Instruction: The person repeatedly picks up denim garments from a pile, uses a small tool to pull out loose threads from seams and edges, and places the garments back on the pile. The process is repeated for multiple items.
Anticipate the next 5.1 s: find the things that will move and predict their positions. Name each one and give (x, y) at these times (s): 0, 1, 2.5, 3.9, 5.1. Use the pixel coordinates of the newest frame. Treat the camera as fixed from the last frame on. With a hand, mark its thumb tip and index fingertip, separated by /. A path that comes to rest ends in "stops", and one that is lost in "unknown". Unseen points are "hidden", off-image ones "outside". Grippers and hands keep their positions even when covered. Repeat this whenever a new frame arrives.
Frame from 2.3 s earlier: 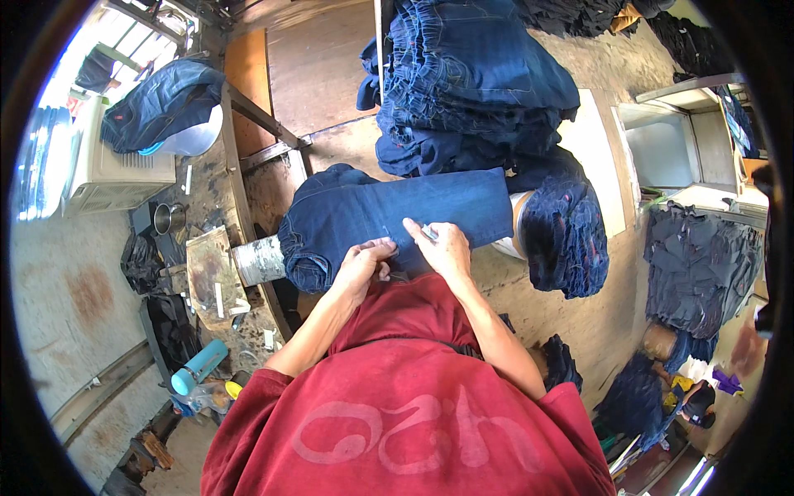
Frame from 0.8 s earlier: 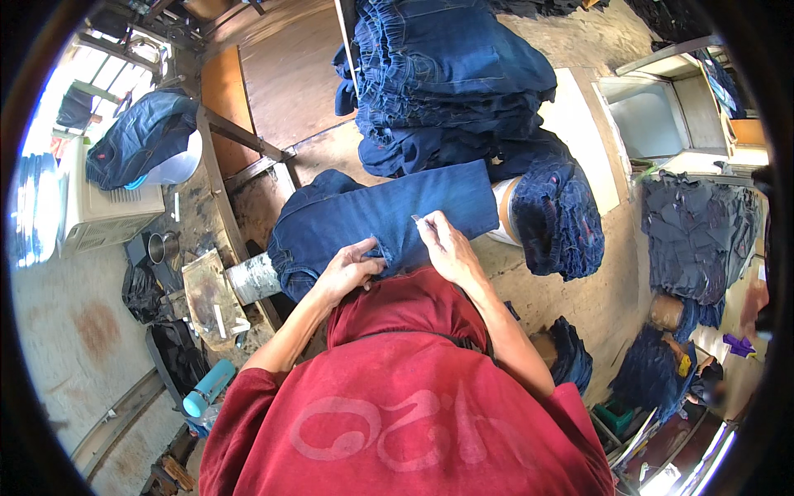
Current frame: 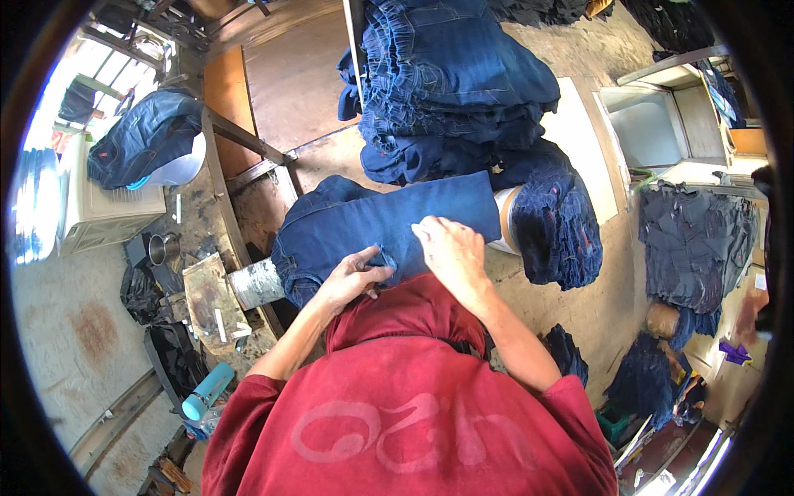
blue denim jeans: (382, 229) (377, 232) (638, 174) (456, 58) (456, 58)
blue denim jeans: hidden hidden hidden (628, 194) (389, 232)
small metal blade tool: (416, 228) (392, 231) (751, 253) (661, 211) (491, 238)
left hand: (385, 270)/(382, 250) (342, 232)/(339, 250) (598, 91)/(586, 78) (618, 205)/(610, 212) (264, 224)/(255, 234)
right hand: (416, 234)/(424, 237) (390, 237)/(392, 231) (752, 223)/(748, 219) (641, 206)/(652, 208) (511, 212)/(487, 221)

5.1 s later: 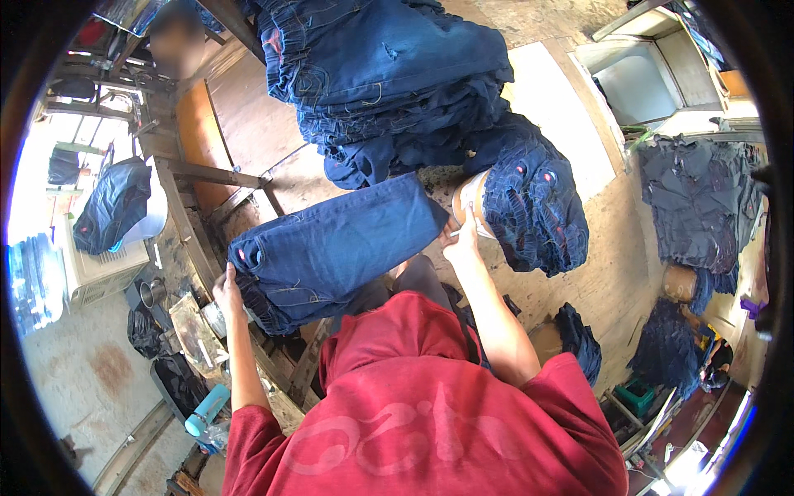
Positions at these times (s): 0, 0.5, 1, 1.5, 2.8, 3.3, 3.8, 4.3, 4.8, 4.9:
blue denim jeans: (337, 248) (393, 220) (338, 243) (364, 236) (336, 248) (342, 244) stops
small metal blade tool: (454, 233) (423, 230) (358, 225) (453, 171) (357, 214) (366, 228) (367, 235) (368, 229) stops
left hand: (223, 260)/(220, 269) (437, 257)/(442, 212) (449, 254)/(448, 223) (447, 259)/(442, 222) (388, 171)/(378, 154) stops
right hand: (469, 203)/(449, 215) (552, 164)/(555, 168) (339, 228)/(343, 222) (405, 182)/(412, 173) (360, 225)/(359, 216) (370, 239)/(368, 231) (368, 241)/(369, 240) (372, 237)/(371, 240) stops

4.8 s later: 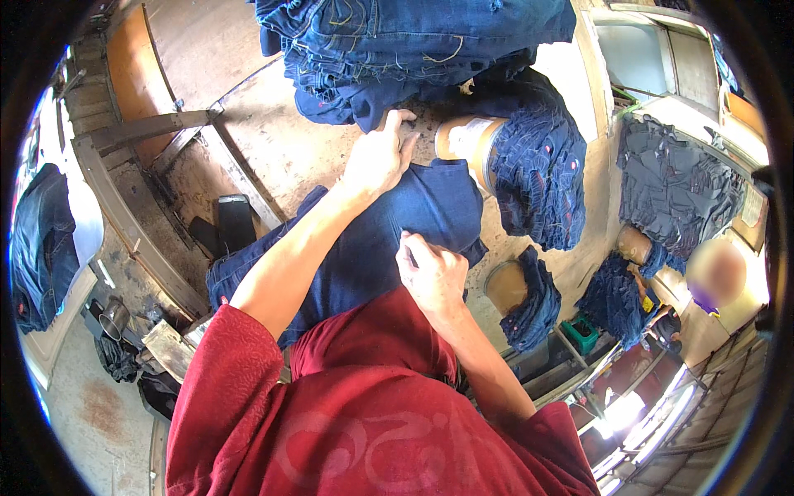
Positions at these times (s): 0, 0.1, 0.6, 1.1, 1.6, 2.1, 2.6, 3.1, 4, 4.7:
blue denim jeans: (367, 248) (369, 246) (371, 245) (362, 239) (352, 255) (334, 252) (339, 250) stops
small metal blade tool: (404, 234) (407, 229) (444, 212) (501, 199) (508, 191) (316, 257) (317, 252) (319, 253) (326, 258) (332, 255)
left hand: (415, 138)/(407, 115) (414, 138)/(407, 115) (418, 140)/(406, 119) (315, 292)/(309, 265) (311, 237)/(288, 214) (310, 236)/(292, 225) (308, 234)/(299, 224) (311, 230)/(299, 225) stops
right hand: (407, 236)/(408, 243) (407, 234)/(409, 241) (445, 227)/(442, 226) (486, 184)/(484, 195) (501, 198)/(505, 194) (322, 269)/(319, 262) (321, 265)/(319, 260) (325, 266)/(324, 264) (326, 265)/(327, 265) (335, 268)/(335, 263)

